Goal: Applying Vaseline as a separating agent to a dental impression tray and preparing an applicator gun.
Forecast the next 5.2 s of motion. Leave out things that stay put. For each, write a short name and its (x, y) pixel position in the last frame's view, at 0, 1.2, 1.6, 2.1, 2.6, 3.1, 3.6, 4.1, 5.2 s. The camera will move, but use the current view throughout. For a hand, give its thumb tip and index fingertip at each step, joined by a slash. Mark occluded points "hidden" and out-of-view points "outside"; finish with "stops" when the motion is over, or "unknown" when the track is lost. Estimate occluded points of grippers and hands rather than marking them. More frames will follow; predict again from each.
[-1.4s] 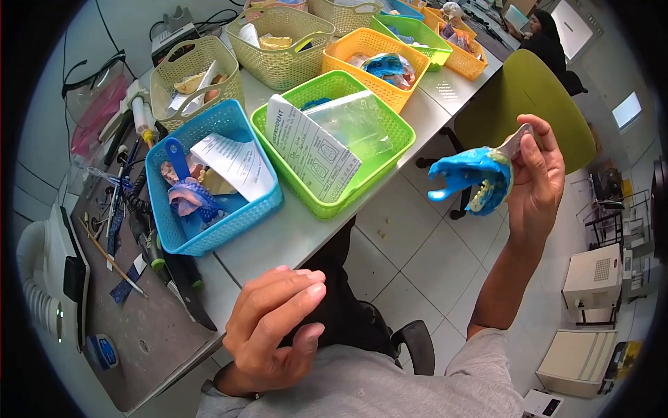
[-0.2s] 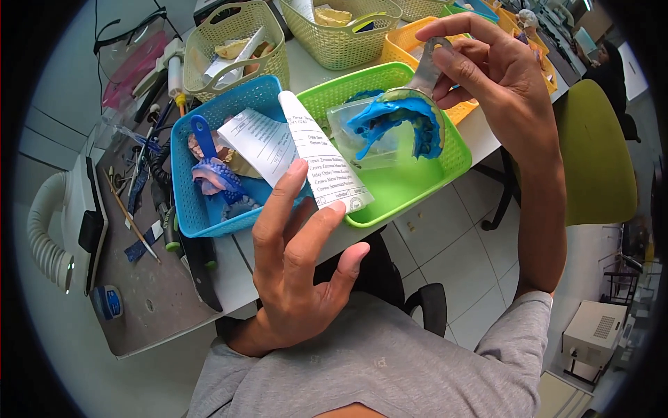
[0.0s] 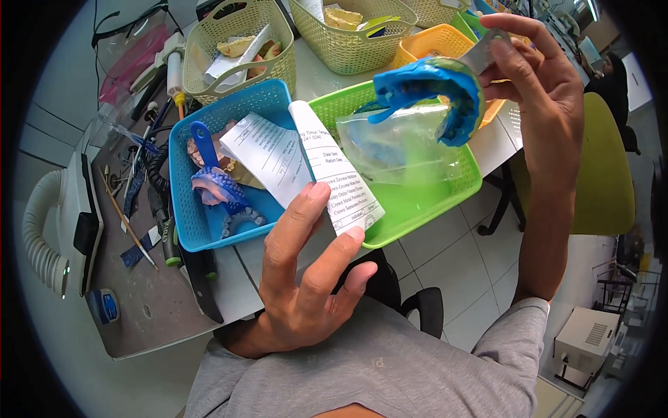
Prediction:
blue lower dental impression on metal tray: (436, 94) (405, 172) (409, 184) (415, 173) (431, 136) (426, 156) (409, 183) stops
blue impression on perforated metal tray: (375, 109) (375, 109) (375, 109) (375, 109) (375, 109) (375, 109) (375, 109) (380, 131) (411, 100)
folded printed dental order form: (336, 176) (334, 169) (339, 162) (332, 167) (336, 172) (337, 171) (333, 171) stops
left hand: (375, 264)/(356, 228) (388, 260)/(371, 226) (391, 272)/(365, 235) (385, 272)/(351, 240) (373, 257)/(353, 237) (375, 260)/(350, 238) (375, 259)/(349, 236) (371, 258)/(351, 231) (370, 253)/(353, 229)
right hand: (501, 45)/(484, 23) (437, 116)/(427, 107) (456, 131)/(437, 116) (468, 125)/(474, 122) (483, 87)/(476, 87) (479, 104)/(474, 104) (466, 146)/(459, 135) (395, 113)/(377, 105) (425, 97)/(409, 36)

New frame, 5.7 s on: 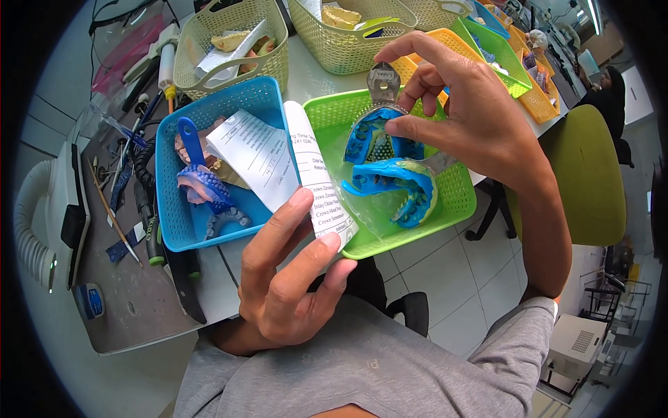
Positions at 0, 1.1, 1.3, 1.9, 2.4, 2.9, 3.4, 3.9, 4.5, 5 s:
blue lower dental impression on metal tray: (399, 185) (399, 185) (399, 185) (399, 185) (399, 185) (392, 188) (417, 118) (450, 60) (454, 57) (489, 63)
blue impression on perforated metal tray: (382, 136) (382, 134) (383, 140) (385, 136) (400, 123) (400, 128) (430, 55) (476, 30) (483, 25) (476, 24)
folded printed dental order form: (317, 176) (321, 181) (319, 178) (319, 178) (321, 174) (322, 174) (343, 173) (365, 160) (357, 179) (276, 101)
left hand: (354, 259)/(335, 232) (354, 254)/(342, 231) (351, 252)/(339, 228) (347, 248)/(340, 226) (351, 248)/(340, 224) (347, 243)/(342, 223) (350, 250)/(346, 224) (387, 259)/(389, 213) (368, 247)/(362, 219) (209, 300)/(147, 176)
right hand: (407, 127)/(390, 68) (394, 100)/(401, 77) (409, 97)/(418, 87) (387, 82)/(380, 69) (446, 115)/(445, 94) (443, 149)/(438, 109) (478, 82)/(473, 63) (510, 69)/(494, 43) (525, 69)/(505, 48) (547, 72)/(528, 48)

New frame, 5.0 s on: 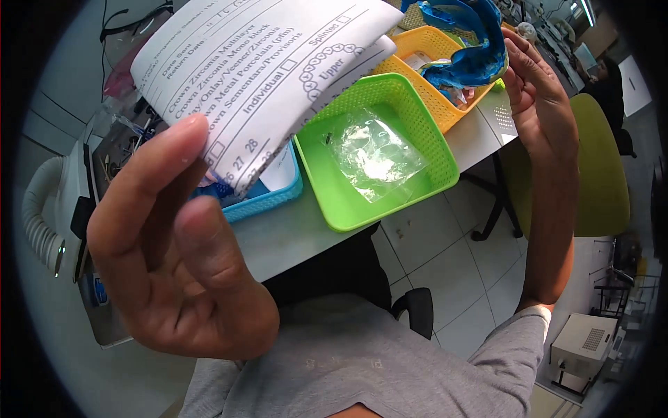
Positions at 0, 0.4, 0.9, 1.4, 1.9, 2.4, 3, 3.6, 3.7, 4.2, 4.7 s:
blue lower dental impression on metal tray: (468, 50) (468, 50) (406, 131) (378, 197) (359, 137) stops
blue impression on perforated metal tray: (449, 15) (445, 16) (399, 64) (360, 139) (325, 106) stops
folded printed dental order form: (261, 78) (368, 139) (376, 163) (383, 142) stops
green plastic basket: (376, 152) (376, 152) (372, 155) (384, 166) (360, 126) stops
left hand: (193, 209)/(161, 127) (384, 222)/(342, 171) (387, 241)/(364, 186) (371, 250)/(343, 231) (376, 236)/(361, 214) outside outside outside/(302, 417) (242, 401)/(290, 400) (214, 321)/(259, 352) (254, 315)/(291, 331)
right hand: (522, 50)/(503, 31) (526, 54)/(503, 30) (458, 76)/(442, 61) (405, 122)/(409, 129) (421, 251)/(476, 228) (438, 200)/(451, 195) (429, 234)/(432, 238) (404, 228)/(396, 219) (384, 228)/(386, 217) (396, 282)/(397, 274) (356, 223)/(356, 215)

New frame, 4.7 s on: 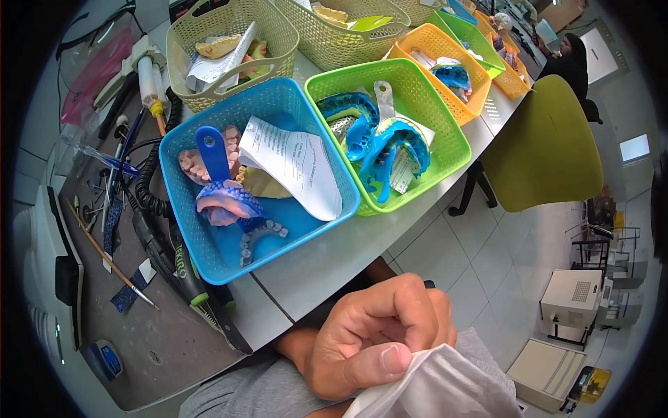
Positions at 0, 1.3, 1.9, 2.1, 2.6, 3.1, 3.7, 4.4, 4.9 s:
orange plastic basket with white impression: (440, 71) (437, 74) (454, 78) stops
blue upper dental impression on metal tray: (451, 76) (451, 76) (451, 76) (451, 76) (452, 92) (500, 100) (385, 388) (194, 414) (179, 400)
left hand: (387, 365)/(410, 361) (408, 279)/(407, 243) (406, 267)/(406, 235) (411, 268)/(409, 237) (410, 258)/(414, 228) (426, 268)/(439, 245) (361, 405)/(330, 297) outside/(165, 369) outside/(153, 359)
right hand: (351, 221)/(350, 213) (431, 134)/(487, 70) (444, 145)/(503, 82) (533, 106)/(531, 82) (451, 79)/(445, 66) (514, 83)/(509, 64) (416, 326)/(407, 311) (110, 290)/(106, 273) (118, 259)/(109, 240)

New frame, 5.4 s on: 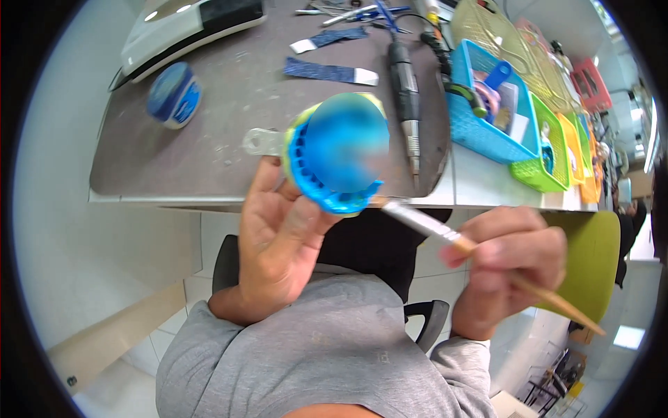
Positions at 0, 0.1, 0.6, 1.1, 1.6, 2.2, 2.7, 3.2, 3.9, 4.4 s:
blue upper dental impression on metal tray: (334, 155) (337, 152) (386, 134) (389, 138) (384, 135) (259, 142) (479, 190) (588, 171) (567, 156) (567, 156)
wooden-handled brush: (488, 263) (471, 278) (471, 268) (468, 252) (475, 252) (388, 2) (451, 53) (451, 53) hidden hidden
left hand: (305, 200)/(310, 134) (309, 197)/(312, 137) (353, 159)/(365, 116) (354, 167)/(365, 119) (356, 170)/(352, 113) (249, 210)/(246, 138) (469, 226)/(433, 140) (516, 238)/(539, 220) (484, 215)/(502, 204) (489, 217)/(496, 195)
right hand: (467, 261)/(485, 243) (438, 280)/(455, 260) (456, 250)/(466, 241) (439, 233)/(447, 222) (449, 220)/(458, 214) (350, 28)/(391, 59) (485, 255)/(543, 174) (579, 172)/(596, 158) (560, 177)/(572, 172) (580, 181)/(592, 179)

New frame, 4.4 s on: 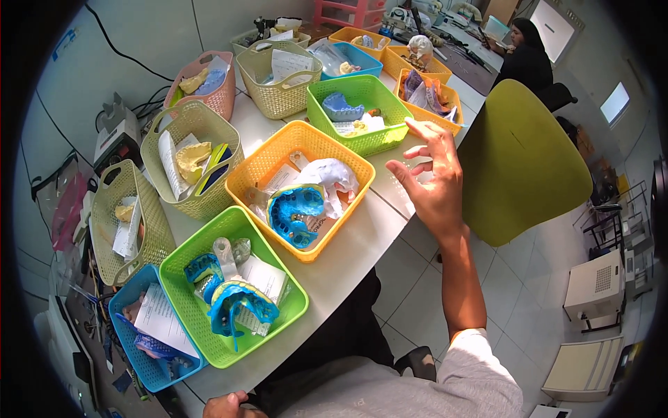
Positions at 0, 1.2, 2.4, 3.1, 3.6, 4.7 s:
green plastic basket with blue cast: (361, 114) (346, 117) stops
orange basket with orange and purple impressions: (430, 101) (430, 101) (428, 108) (432, 117) (468, 178) (410, 294)
left hand: (244, 409)/(228, 397) (232, 389)/(219, 378) (212, 385)/(205, 374) (229, 395)/(211, 378) (255, 402)/(254, 392) (394, 339)/(336, 286)
right hand: (392, 160)/(413, 126) (381, 147)/(377, 125) (424, 153)/(464, 94) (426, 146)/(467, 108) (465, 218)/(514, 151) (372, 148)/(376, 117)

